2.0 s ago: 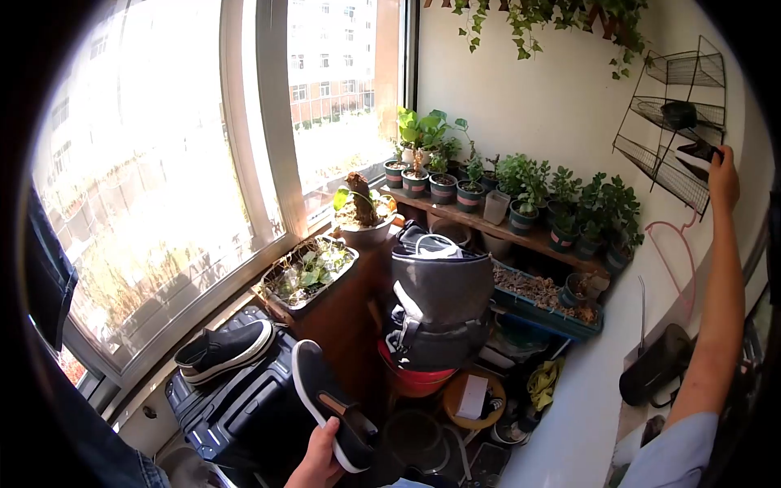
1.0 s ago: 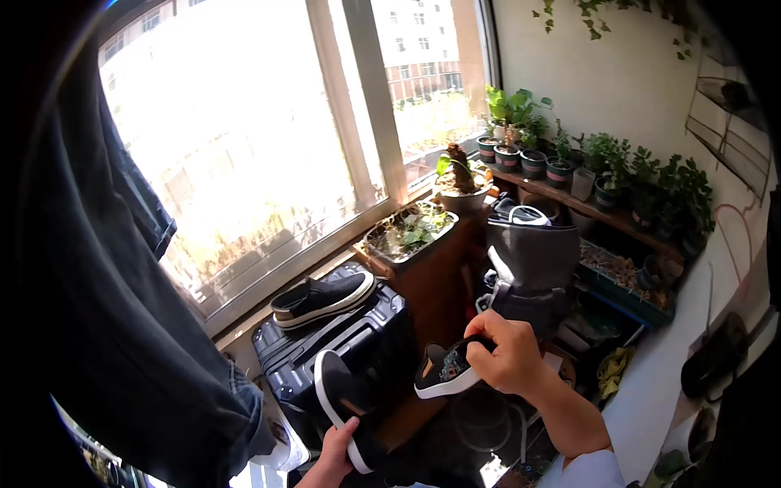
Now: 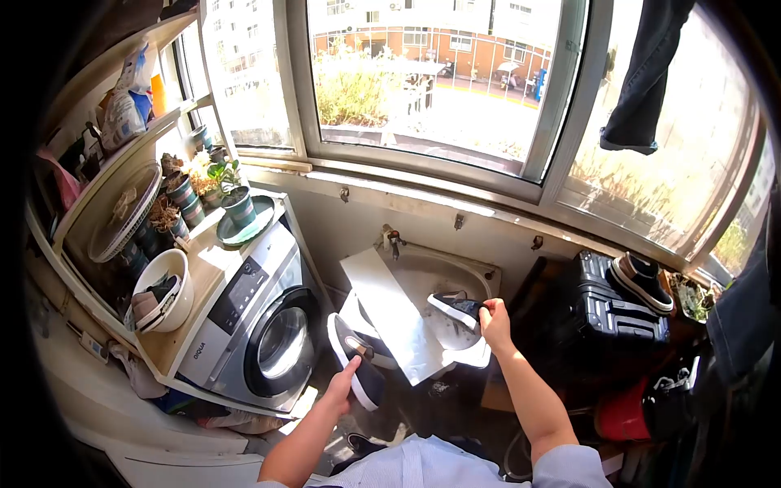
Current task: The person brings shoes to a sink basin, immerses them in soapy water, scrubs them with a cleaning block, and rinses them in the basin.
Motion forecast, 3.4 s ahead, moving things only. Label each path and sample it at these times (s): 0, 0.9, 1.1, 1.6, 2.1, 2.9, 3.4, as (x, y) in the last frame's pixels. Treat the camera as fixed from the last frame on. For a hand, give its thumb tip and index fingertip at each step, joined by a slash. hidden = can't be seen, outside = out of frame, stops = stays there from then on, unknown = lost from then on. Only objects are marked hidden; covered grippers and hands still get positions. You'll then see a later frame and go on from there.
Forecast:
black slip-on shoe with tan patch and white sole: (355, 361) (437, 284) (443, 283) (423, 312) (421, 312) (422, 304) (419, 321)
black shoe with white sole: (458, 310) hidden hidden (438, 295) stops
left hand: (357, 355)/(368, 362) (436, 286)/(430, 299) (430, 290)/(432, 300) (400, 310)/(394, 307) (406, 309)/(398, 307) (410, 314)/(391, 295) (400, 320)/(385, 300)
right hand: (482, 308)/(485, 303) (450, 289)/(452, 286) (448, 284)/(442, 289) (436, 324)/(442, 309) (427, 333)/(421, 317) (427, 323)/(422, 306) (420, 331)/(416, 324)

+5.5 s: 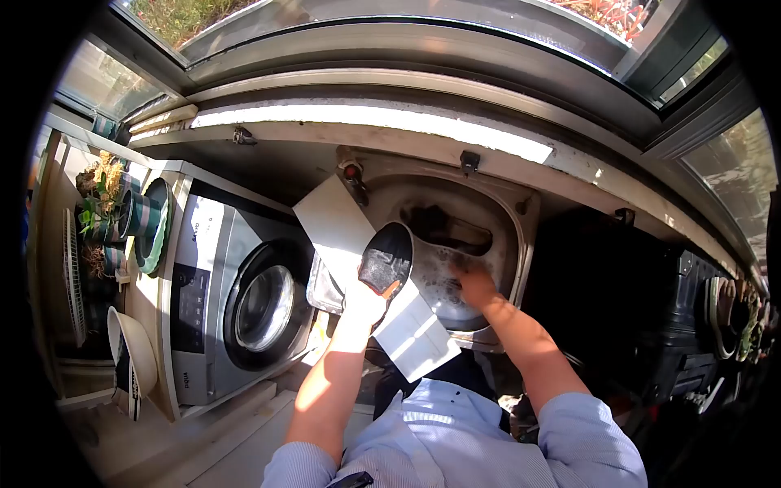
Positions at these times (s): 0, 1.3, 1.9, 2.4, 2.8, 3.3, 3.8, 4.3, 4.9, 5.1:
brown wooden scrubbing brush: (458, 267) (375, 269) (382, 219) (373, 270) (376, 266) (385, 212) (378, 255) (376, 259) (455, 273) (460, 274)
left hand: (358, 268)/(379, 256) (356, 257)/(377, 254) (354, 247)/(379, 236) (354, 259)/(375, 254) (355, 258)/(379, 253) (354, 249)/(377, 241) (352, 254)/(376, 246) (348, 254)/(377, 247) (373, 321)/(367, 307) (355, 323)/(347, 303)
right hand: (460, 289)/(450, 260) (368, 293)/(367, 270) (375, 242)/(375, 222) (368, 288)/(368, 264) (373, 287)/(369, 264) (380, 232)/(378, 210) (373, 277)/(372, 252) (370, 281)/(366, 261) (453, 288)/(455, 266) (454, 294)/(451, 271)

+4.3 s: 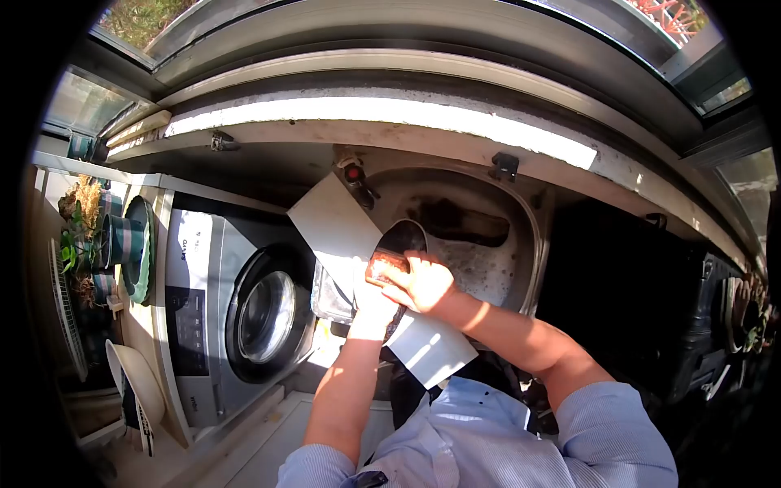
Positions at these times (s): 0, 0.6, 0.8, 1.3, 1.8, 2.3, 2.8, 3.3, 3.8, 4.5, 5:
black slip-on shoe with tan patch and white sole: (397, 256) (396, 276) (392, 283) (391, 253) (387, 248) (389, 242) (389, 253) (388, 265) (387, 258) (389, 273) (410, 296)
brown wooden scrubbing brush: (387, 268) (469, 272) (472, 271) (452, 224) (377, 271) (380, 278) (377, 293) (378, 291) (385, 279) (473, 272) (483, 259)
left hand: (353, 261)/(384, 250) (389, 337)/(381, 323) (368, 339)/(359, 319) (378, 325)/(367, 305) (378, 323)/(364, 305) (382, 322)/(366, 304) (378, 318)/(357, 301) (386, 335)/(357, 304) (383, 328)/(356, 305) (362, 317)/(370, 289) (452, 331)/(449, 327)
right hand: (382, 293)/(376, 271) (467, 287)/(468, 264) (467, 292)/(463, 269) (442, 243)/(449, 216) (388, 294)/(378, 273) (387, 304)/(378, 280) (390, 313)/(377, 297) (392, 307)/(380, 292) (387, 303)/(378, 279) (473, 288)/(477, 259) (485, 277)/(480, 252)

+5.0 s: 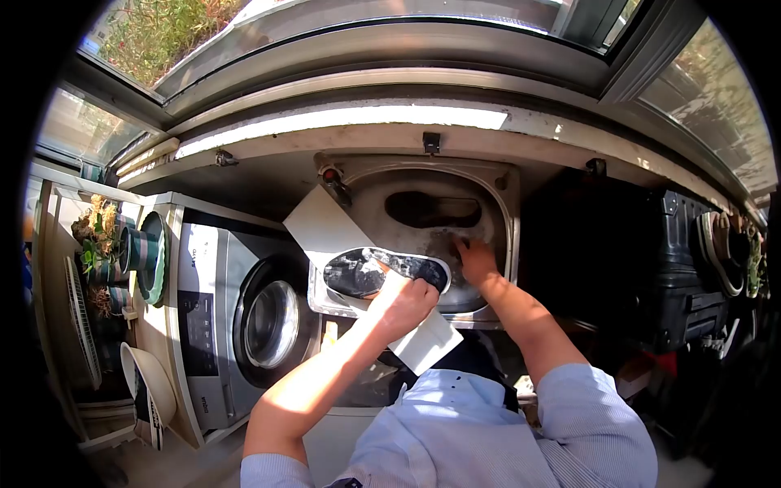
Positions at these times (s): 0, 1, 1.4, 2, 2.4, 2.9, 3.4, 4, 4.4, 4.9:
black slip-on shoe with tan patch and white sole: (384, 272) (380, 268) (380, 269) (373, 282) (371, 290) (378, 278) (377, 292) (381, 277) (382, 276) (378, 287)
brown wooden scrubbing brush: (460, 245) (364, 288) (367, 278) (365, 260) (362, 245) (351, 317) (356, 269) (353, 318) (358, 318) (430, 232)
left hand: (425, 300)/(423, 298) (360, 303)/(341, 287) (363, 303)/(346, 289) (365, 310)/(341, 297) (359, 318)/(361, 315) (360, 321)/(362, 319) (362, 324)/(364, 323) (361, 324)/(364, 322) (362, 324)/(364, 323) (352, 323)/(348, 319)
right hand: (465, 262)/(456, 239) (370, 303)/(362, 288) (375, 294)/(366, 277) (372, 280)/(369, 257) (365, 264)/(359, 242) (362, 324)/(351, 311) (366, 289)/(354, 274) (361, 331)/(349, 317) (366, 323)/(355, 307) (425, 243)/(438, 219)

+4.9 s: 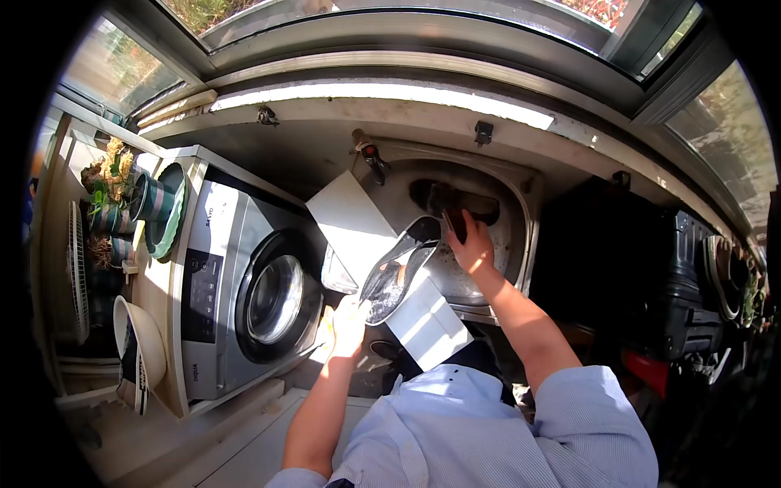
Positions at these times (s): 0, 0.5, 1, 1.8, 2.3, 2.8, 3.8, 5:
black slip-on shoe with tan patch and white sole: (398, 270) (408, 285) (423, 273) (392, 254) (417, 246) (424, 253) (457, 265) (450, 250)
brown wooden scrubbing brush: (455, 222) hidden hidden (487, 280) stops
left hand: (367, 303)/(363, 298) (365, 303)/(367, 293) (359, 302)/(369, 288) (404, 290)/(405, 267) (411, 279)/(412, 269) (416, 286)/(412, 270) (446, 303)/(442, 289) (436, 274)/(443, 284)
right hand: (450, 233)/(465, 211) (446, 284)/(440, 260) (475, 269)/(470, 260) (426, 279)/(418, 278) (419, 274)/(425, 274) (435, 280)/(434, 271) (434, 280)/(423, 268) (446, 269)/(437, 262)

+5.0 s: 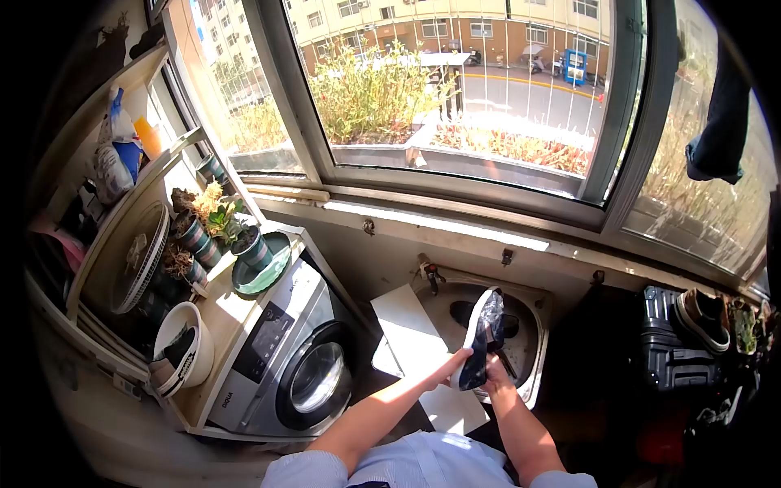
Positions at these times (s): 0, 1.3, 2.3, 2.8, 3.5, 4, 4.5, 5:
black slip-on shoe with tan patch and white sole: (481, 338) (413, 348) (425, 345) (425, 346) (424, 345) (424, 349) (422, 355) (421, 357)
brown wooden scrubbing brush: (506, 365) (490, 359) (444, 342) (437, 346) (428, 341) (491, 361) (459, 319) (418, 339)
left hand: (471, 350)/(473, 364) (416, 371)/(415, 382) (412, 362)/(407, 333) (407, 363)/(404, 333) (406, 362)/(403, 333) (403, 352)/(394, 355) (417, 383)/(406, 381) (419, 382)/(412, 379)
right hand: (476, 352)/(470, 348) (487, 377)/(491, 366) (447, 358)/(448, 348) (449, 359)/(438, 345) (434, 352)/(428, 343) (487, 374)/(490, 354) (458, 332)/(457, 316) (427, 354)/(417, 340)

